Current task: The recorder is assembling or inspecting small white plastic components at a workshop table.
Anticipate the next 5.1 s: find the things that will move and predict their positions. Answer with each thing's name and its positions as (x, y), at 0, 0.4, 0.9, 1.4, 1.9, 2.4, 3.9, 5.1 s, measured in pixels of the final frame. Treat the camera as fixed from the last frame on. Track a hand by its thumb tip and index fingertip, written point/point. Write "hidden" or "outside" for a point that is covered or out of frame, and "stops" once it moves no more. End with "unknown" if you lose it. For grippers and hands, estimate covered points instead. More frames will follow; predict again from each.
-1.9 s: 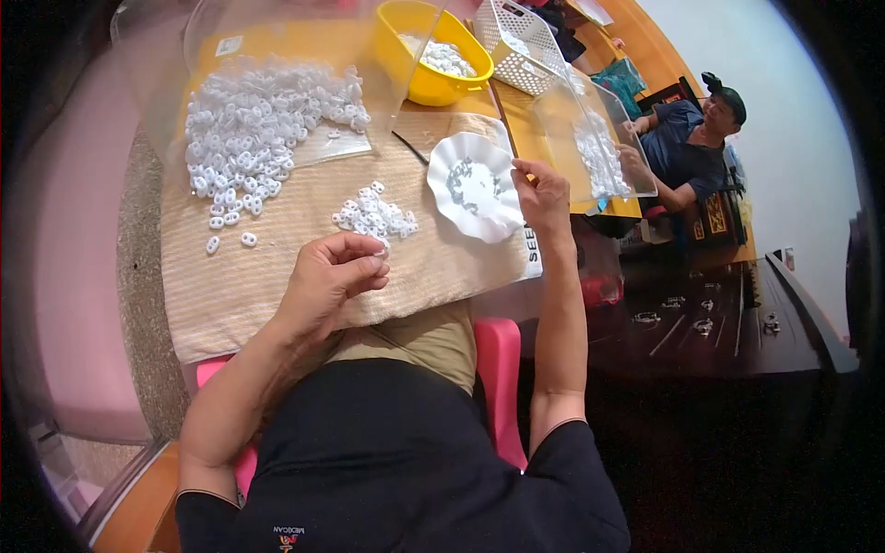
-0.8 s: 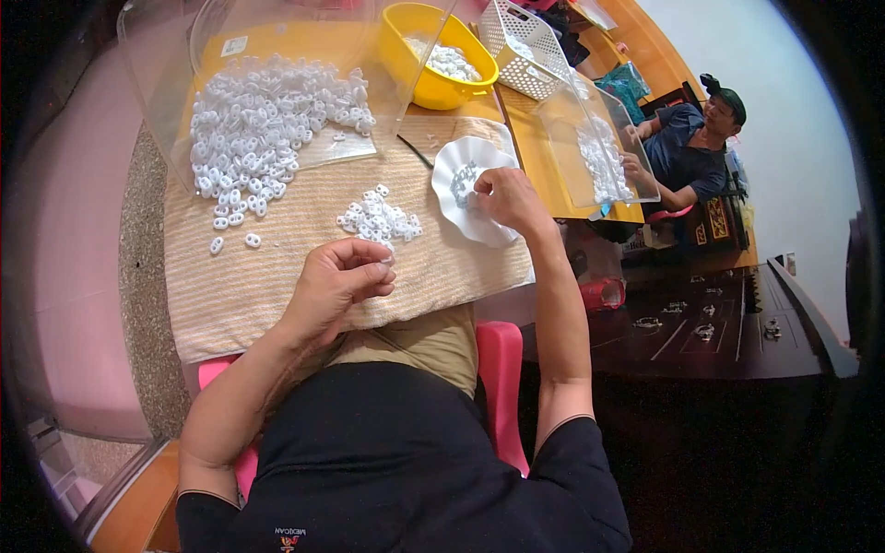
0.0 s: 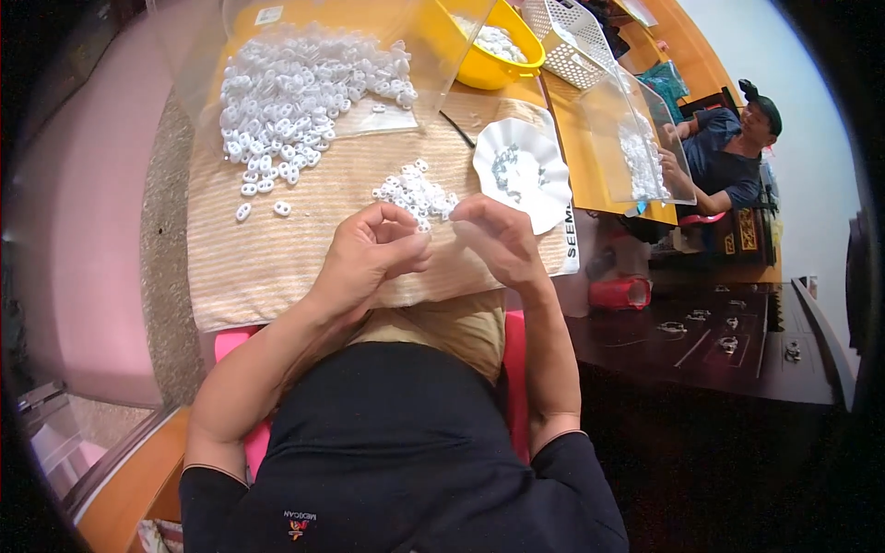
small white plastic base piece: (422, 227) (427, 231) (425, 231) (425, 233) (425, 238) (424, 236) (406, 213) (388, 196)
left hand: (421, 236)/(418, 229) (421, 238)/(428, 227) (419, 237)/(424, 226) (418, 237)/(423, 228) (423, 244)/(428, 233) (422, 242)/(425, 231) (401, 218)/(404, 210) (384, 199)/(387, 191)
right hand: (458, 228)/(453, 223) (442, 232)/(435, 227) (437, 234)/(431, 232) (436, 234)/(428, 233) (433, 238)/(428, 240) (434, 236)/(427, 233) (455, 214)/(454, 211) (439, 209)/(445, 200)

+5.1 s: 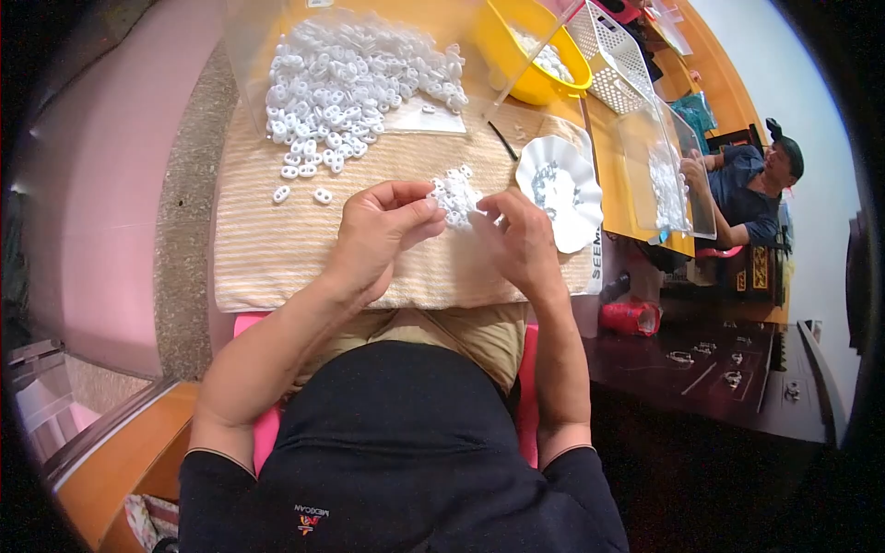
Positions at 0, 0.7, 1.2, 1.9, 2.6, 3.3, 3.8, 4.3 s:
small white plastic base piece: (434, 198) (432, 187) (433, 187) (433, 191) (439, 201) (440, 205) (445, 212) (452, 226)
white oval two-hole plastic cap: hidden (378, 129) (409, 132) (467, 187) (498, 252) (459, 262) (470, 245) (481, 226)
left hand: (430, 201)/(433, 193) (429, 193)/(430, 180) (429, 192)/(433, 181) (427, 196)/(430, 186) (434, 205)/(437, 195) (436, 208)/(438, 198) (440, 216)/(443, 206) (448, 227)/(451, 220)
right hand: (479, 217)/(486, 209) (384, 131)/(392, 117) (411, 133)/(416, 130) (466, 194)/(464, 175) (472, 234)/(468, 214) (470, 276)/(458, 253) (468, 267)/(463, 251) (478, 237)/(479, 214)

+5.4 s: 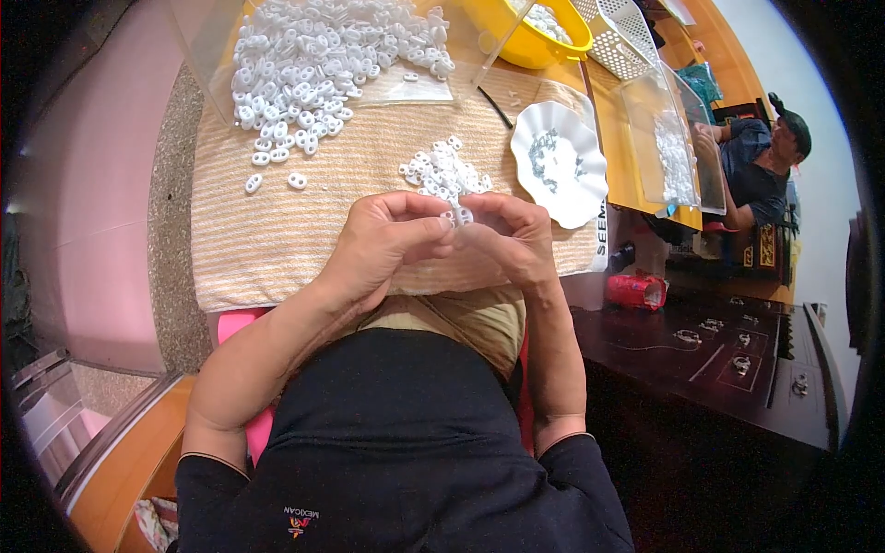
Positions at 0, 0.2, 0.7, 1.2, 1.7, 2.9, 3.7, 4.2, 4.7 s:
small white plastic base piece: (449, 217) (450, 219) (455, 224) (459, 229) (467, 227) (469, 236) (471, 248) (473, 247) (530, 177)
white oval two-hole plastic cap: (463, 216) (465, 217) (463, 222) (466, 228) (472, 228) (471, 234) (473, 248) (475, 247) (531, 177)
left hand: (444, 221)/(448, 211) (444, 223)/(449, 213) (448, 227)/(451, 219) (450, 231)/(452, 224) (450, 226)/(455, 221) (460, 232)/(458, 228) (461, 243)/(454, 246) (467, 247)/(462, 250) (458, 226)/(463, 233)
right hand: (463, 228)/(459, 202) (466, 229)/(460, 204) (465, 234)/(459, 208) (465, 239)/(462, 215) (468, 239)/(466, 211) (464, 253)/(465, 221) (460, 266)/(469, 235) (461, 267)/(466, 238) (524, 179)/(526, 173)

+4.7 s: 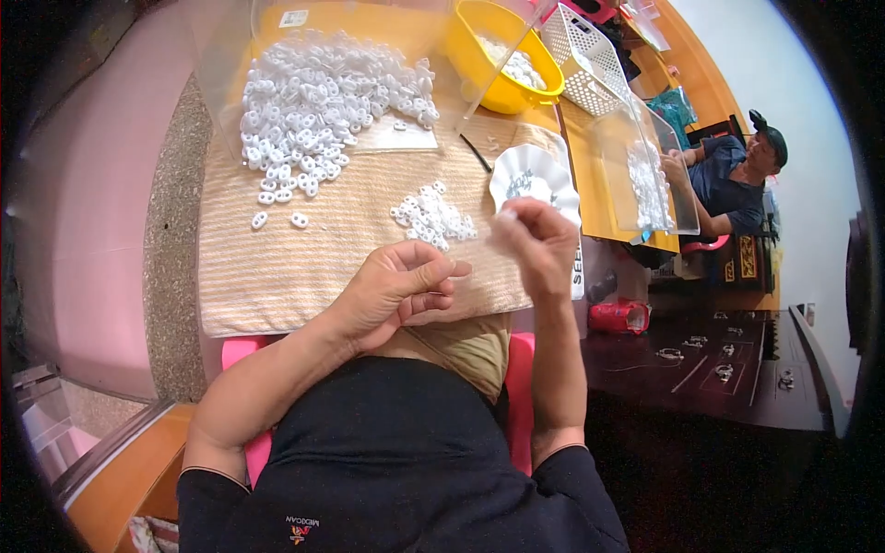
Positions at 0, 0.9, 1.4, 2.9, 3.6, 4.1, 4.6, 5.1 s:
small white plastic base piece: (400, 126) (400, 126) (402, 137) (427, 241) (432, 242) (440, 246) stops
left hand: (444, 262)/(448, 269) (434, 251)/(434, 254) (430, 241)/(430, 244) (414, 233)/(419, 238) (424, 241)/(425, 238) (428, 246)/(433, 237) (428, 249)/(434, 241) (432, 252)/(435, 246)
right hand: (502, 219)/(504, 213) (412, 143)/(412, 125) (410, 145)/(410, 142) (542, 197)/(541, 188) (537, 208)/(533, 199) (466, 243)/(462, 236) (449, 249)/(444, 244) (449, 250)/(443, 248)

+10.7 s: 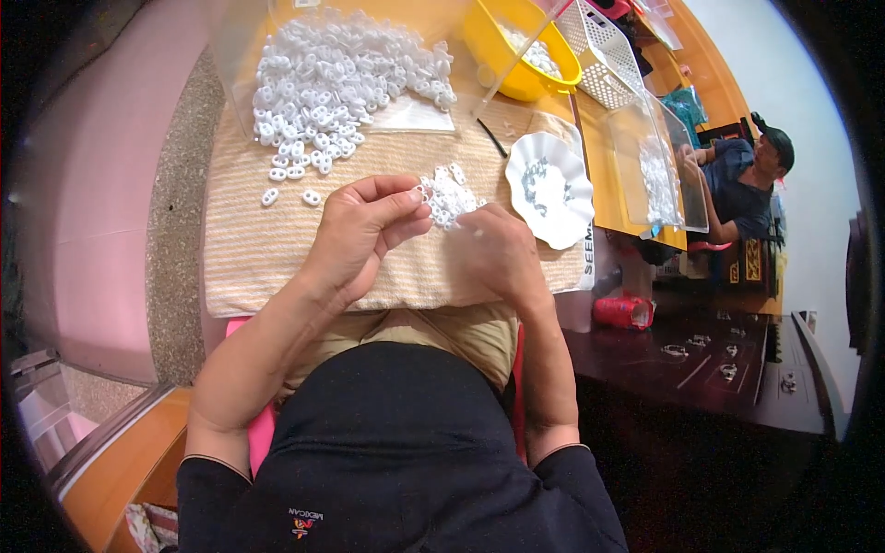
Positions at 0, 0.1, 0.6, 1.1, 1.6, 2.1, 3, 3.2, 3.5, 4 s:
white oval two-hole plastic cap: hidden hidden hidden (380, 122) (409, 129) (402, 134) (386, 109) (389, 110) (397, 119) (426, 134)
right hand: (461, 233)/(465, 225) (462, 216)/(465, 208) (387, 130)/(388, 113) (386, 125)/(388, 117) (412, 129)/(415, 130) (409, 139)/(409, 131) (396, 116)/(397, 106) (397, 113)/(401, 105) (407, 122)/(407, 115) (428, 145)/(433, 137)

